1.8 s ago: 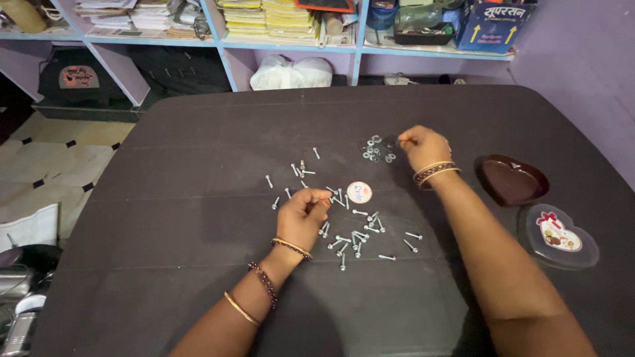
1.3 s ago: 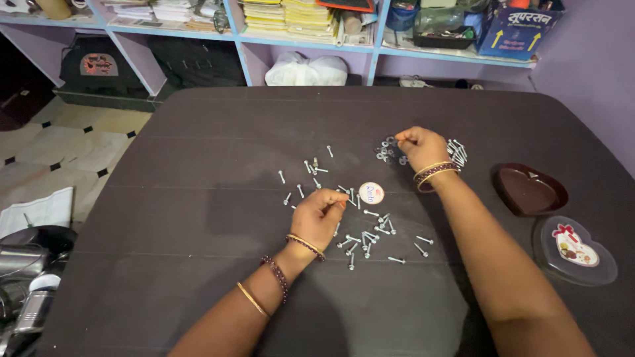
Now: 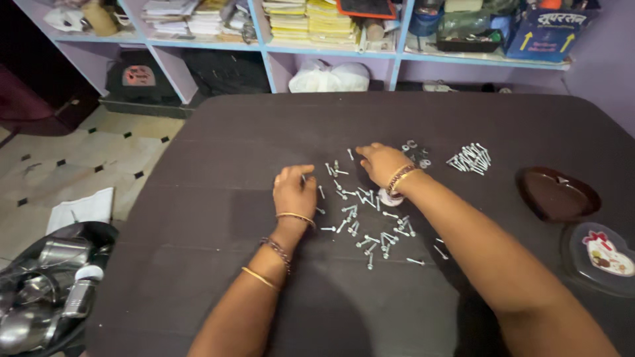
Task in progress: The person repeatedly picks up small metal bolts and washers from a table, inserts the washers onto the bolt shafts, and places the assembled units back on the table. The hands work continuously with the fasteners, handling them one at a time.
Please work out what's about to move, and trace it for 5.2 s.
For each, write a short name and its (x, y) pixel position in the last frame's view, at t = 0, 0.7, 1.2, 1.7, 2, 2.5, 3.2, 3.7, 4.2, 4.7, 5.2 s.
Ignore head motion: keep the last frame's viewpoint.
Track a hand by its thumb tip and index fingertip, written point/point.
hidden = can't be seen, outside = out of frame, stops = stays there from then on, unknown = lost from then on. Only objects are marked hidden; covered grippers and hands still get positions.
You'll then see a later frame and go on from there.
small silver bolt: (350, 154) (444, 149) (495, 141) (478, 165) (480, 165) hidden hidden hidden hidden hidden hidden
small silver bolt: hidden hidden hidden hidden hidden hidden (400, 210) (398, 205) (401, 209) (405, 214) (418, 192)
left hand: (311, 180)/(309, 169) (358, 191)/(361, 179) (400, 216)/(399, 188) (395, 217)/(399, 205) (393, 215)/(398, 206) (383, 211)/(398, 196) (384, 208)/(400, 195) (399, 207)/(396, 202) (402, 212)/(402, 203) (403, 219)/(406, 211) (390, 199)/(395, 191)
right hand: (363, 161)/(358, 149) (447, 154)/(449, 146) (496, 149)/(492, 140) (478, 174)/(475, 162) (479, 170)/(482, 166) (467, 177)/(470, 170) (403, 213)/(403, 208) (405, 208)/(399, 208) (402, 216)/(403, 210) (405, 215)/(399, 207) (425, 199)/(424, 193)

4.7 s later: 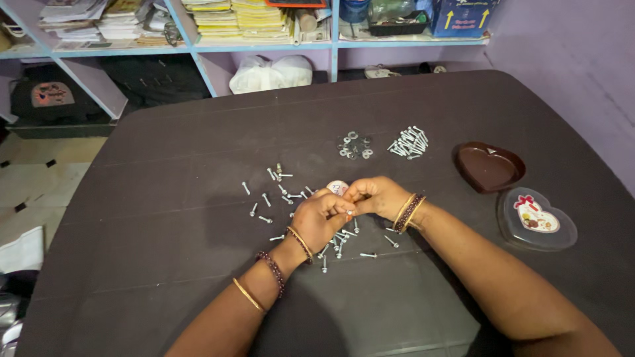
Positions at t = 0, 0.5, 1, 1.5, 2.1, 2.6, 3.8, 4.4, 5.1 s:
small silver bolt: (350, 211) (360, 186) (421, 146) (410, 156) (407, 161) hidden hidden hidden hidden
small silver bolt: hidden hidden hidden hidden hidden (345, 197) (346, 202) (348, 207) (414, 152)
left hand: (349, 216)/(349, 209) (332, 199)/(336, 190) (337, 209)/(338, 204) (337, 218)/(339, 209) (328, 215)/(333, 207) (341, 203)/(339, 197) (344, 205)/(341, 200) (345, 209)/(341, 205) (335, 220)/(342, 205)
right hand: (351, 212)/(344, 204) (367, 193)/(366, 187) (427, 147)/(426, 140) (411, 160)/(418, 154) (413, 168)/(416, 157) (351, 205)/(352, 197) (352, 202)/(351, 197) (352, 205)/(353, 202) (415, 159)/(414, 148)

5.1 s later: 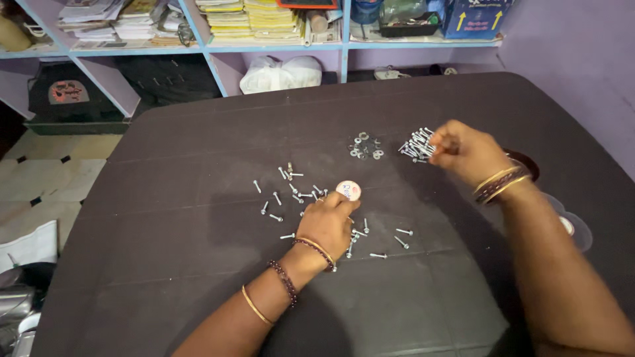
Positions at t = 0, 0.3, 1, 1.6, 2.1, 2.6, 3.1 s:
small silver bolt: (433, 150) (424, 168) (418, 158) hidden hidden hidden hidden
small silver bolt: hidden hidden (342, 198) (348, 196) (355, 198) (357, 201) (369, 189)
left hand: (350, 216)/(358, 202) (348, 221)/(354, 216) (345, 198)/(346, 191) (351, 206)/(348, 191) (354, 202)/(352, 197) (354, 201)/(349, 200) (356, 209)/(352, 200)
right hand: (434, 157)/(433, 146) (430, 168)/(433, 160) (420, 157)/(430, 155) (358, 205)/(359, 201) (364, 198)/(361, 193) (362, 204)/(361, 197) (375, 197)/(362, 171)

